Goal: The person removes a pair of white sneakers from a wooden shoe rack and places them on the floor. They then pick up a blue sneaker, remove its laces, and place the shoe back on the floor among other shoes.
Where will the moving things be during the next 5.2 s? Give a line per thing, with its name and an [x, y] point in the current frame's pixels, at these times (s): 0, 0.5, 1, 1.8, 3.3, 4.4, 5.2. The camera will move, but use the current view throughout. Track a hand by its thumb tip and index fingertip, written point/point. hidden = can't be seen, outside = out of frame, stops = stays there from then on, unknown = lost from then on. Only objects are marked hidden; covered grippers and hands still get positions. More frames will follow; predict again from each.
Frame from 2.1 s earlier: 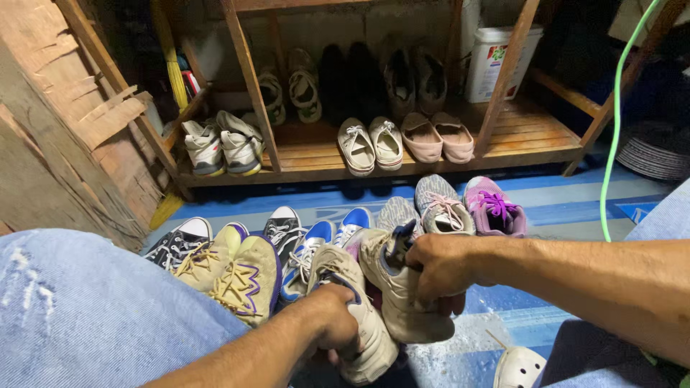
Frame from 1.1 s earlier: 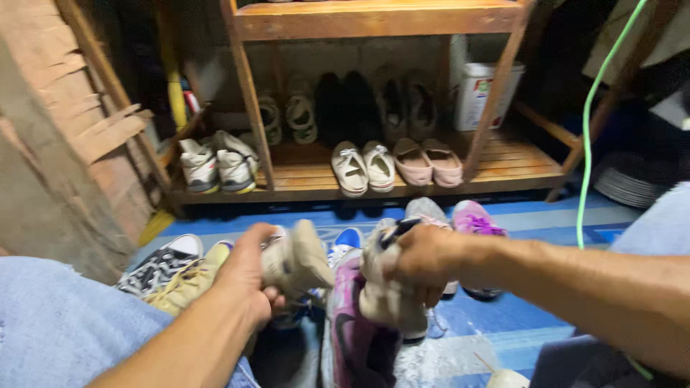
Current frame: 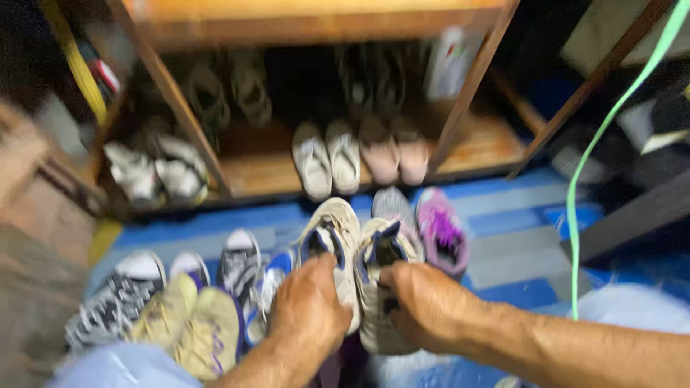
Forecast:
white sneaker with navy lining: [332, 250] [349, 196] [364, 161] [368, 50] [372, 42] [362, 13] [393, 71]
white sneaker with navy lining: [383, 280] [408, 255] [419, 225] [412, 177] [409, 168] [405, 107] [462, 151]
left hand: [335, 301]/[333, 267] [343, 258]/[346, 244] [353, 228]/[357, 223] [358, 131]/[371, 123] [363, 122]/[373, 122] [366, 107]/[369, 90] [367, 258]/[360, 251]
right hand: [403, 320]/[387, 304] [453, 264]/[438, 240] [455, 236]/[431, 206] [438, 138]/[425, 126] [429, 130]/[427, 128] [415, 109]/[424, 105] [431, 206]/[415, 189]

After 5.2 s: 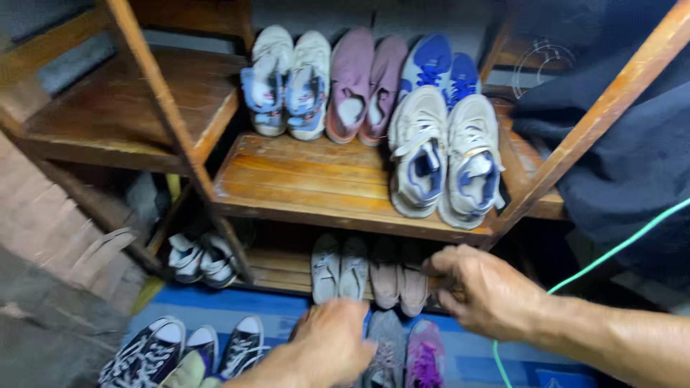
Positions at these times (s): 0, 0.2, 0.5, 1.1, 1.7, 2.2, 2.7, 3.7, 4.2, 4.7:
blue sneaker with white stripes: hidden [305, 379] [305, 379] [305, 379] [305, 379] [305, 379] [285, 367] outside [235, 370] [306, 374]
blue sneaker with white stripes: hidden [326, 373] [326, 373] [326, 373] [326, 373] [326, 373] [320, 381] outside outside outside
left hand: [365, 340]/[360, 322] outside outside outside outside outside outside outside outside outside
right hand: [442, 297]/[428, 266] [423, 378]/[409, 347] outside outside outside outside outside outside outside outside

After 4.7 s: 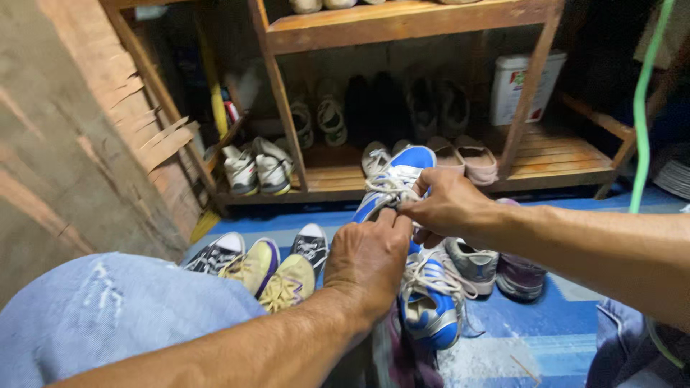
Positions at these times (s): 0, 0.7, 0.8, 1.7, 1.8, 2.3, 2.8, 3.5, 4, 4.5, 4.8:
blue sneaker with white stripes: [395, 189] [390, 148] [389, 162] [404, 190] [405, 196] [399, 198] [379, 193] [391, 200] [371, 201] [389, 195] [408, 194]
left hand: [391, 243]/[399, 234] [368, 184]/[376, 184] [364, 189]/[374, 187] [374, 223]/[387, 218] [382, 225]/[395, 223] [376, 225]/[396, 222] [347, 207]/[371, 202] [363, 203]/[390, 207] [344, 212]/[362, 215] [358, 204]/[384, 203] [376, 205]/[405, 207]
right hand: [395, 206]/[413, 205] [402, 192]/[412, 194] [394, 204]/[404, 204] [394, 215]/[398, 220] [390, 229]/[400, 230] [396, 209]/[405, 217] [496, 142]/[491, 149] [404, 219]/[405, 232] [463, 157]/[457, 169] [427, 189]/[417, 186] [398, 230]/[403, 222]

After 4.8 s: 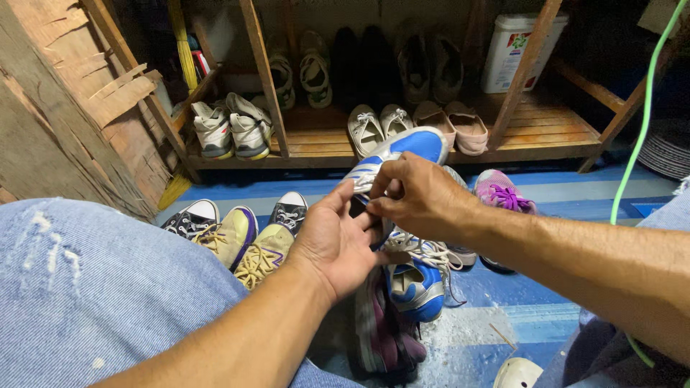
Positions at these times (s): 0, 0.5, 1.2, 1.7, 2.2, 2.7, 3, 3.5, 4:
blue sneaker with white stripes: [384, 167] [377, 162] [374, 169] [375, 172] [379, 171] [351, 176] [377, 170] [363, 165] [374, 173]
left hand: [349, 179]/[380, 182] [341, 179]/[371, 181] [324, 162]/[352, 181] [319, 165]/[362, 181] [324, 163]/[368, 180] [286, 160]/[329, 187] [321, 160]/[360, 183] [303, 152]/[340, 177] [331, 152]/[373, 170]
right hand: [373, 207]/[378, 198] [365, 200]/[376, 195] [382, 191]/[394, 196] [381, 189]/[384, 188] [369, 203]/[380, 197] [427, 179]/[440, 181] [371, 209]/[379, 197] [389, 184]/[397, 176] [381, 192]/[387, 201]

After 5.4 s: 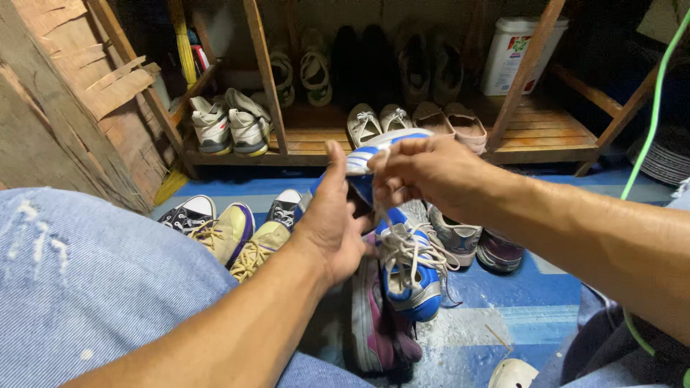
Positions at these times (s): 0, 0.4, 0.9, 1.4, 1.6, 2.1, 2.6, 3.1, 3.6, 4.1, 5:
blue sneaker with white stripes: [369, 164] [373, 171] [363, 166] [363, 171] [369, 190] [376, 168] [364, 158] [381, 204] [368, 167] [372, 170] [370, 178]
left hand: [325, 143]/[351, 175] [329, 148]/[374, 171] [312, 151]/[340, 185] [327, 152]/[375, 174] [319, 163]/[364, 187] [317, 154]/[377, 171] [305, 146]/[354, 167] [346, 169]/[391, 194] [311, 157]/[357, 170] [312, 151]/[358, 174] [311, 155]/[350, 182]
right hand: [372, 171]/[374, 174] [371, 213]/[376, 203] [391, 152]/[389, 153] [373, 176]/[375, 177] [398, 117]/[395, 122] [371, 206]/[376, 207] [368, 159]/[369, 174] [377, 135]/[374, 147] [375, 182]/[376, 173] [393, 167]/[404, 170] [399, 172]/[394, 169]

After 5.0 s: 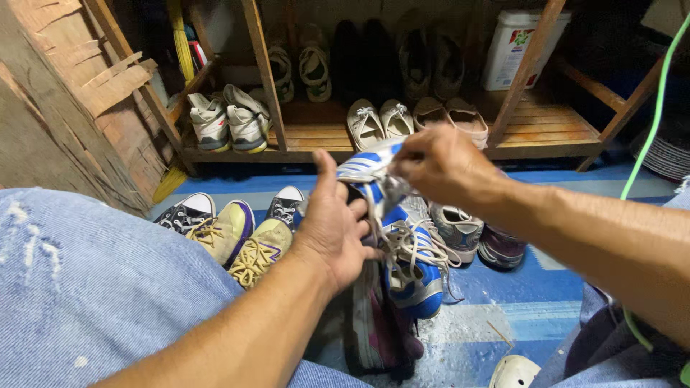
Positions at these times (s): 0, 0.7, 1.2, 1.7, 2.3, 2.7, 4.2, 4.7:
blue sneaker with white stripes: [373, 175] [372, 175] [357, 172] [374, 178] [370, 174] [362, 178] [349, 187] [372, 185]
left hand: [313, 151]/[353, 178] [309, 150]/[351, 178] [291, 150]/[335, 176] [336, 152]/[368, 178] [317, 151]/[368, 176] [305, 149]/[335, 183] [296, 156]/[337, 184] [310, 156]/[360, 190]
right hand: [402, 168]/[397, 165] [413, 177]/[408, 177] [399, 174]/[395, 171] [386, 195]/[399, 206] [382, 183]/[381, 185] [397, 152]/[395, 159] [435, 138]/[433, 146] [386, 203]/[398, 219]

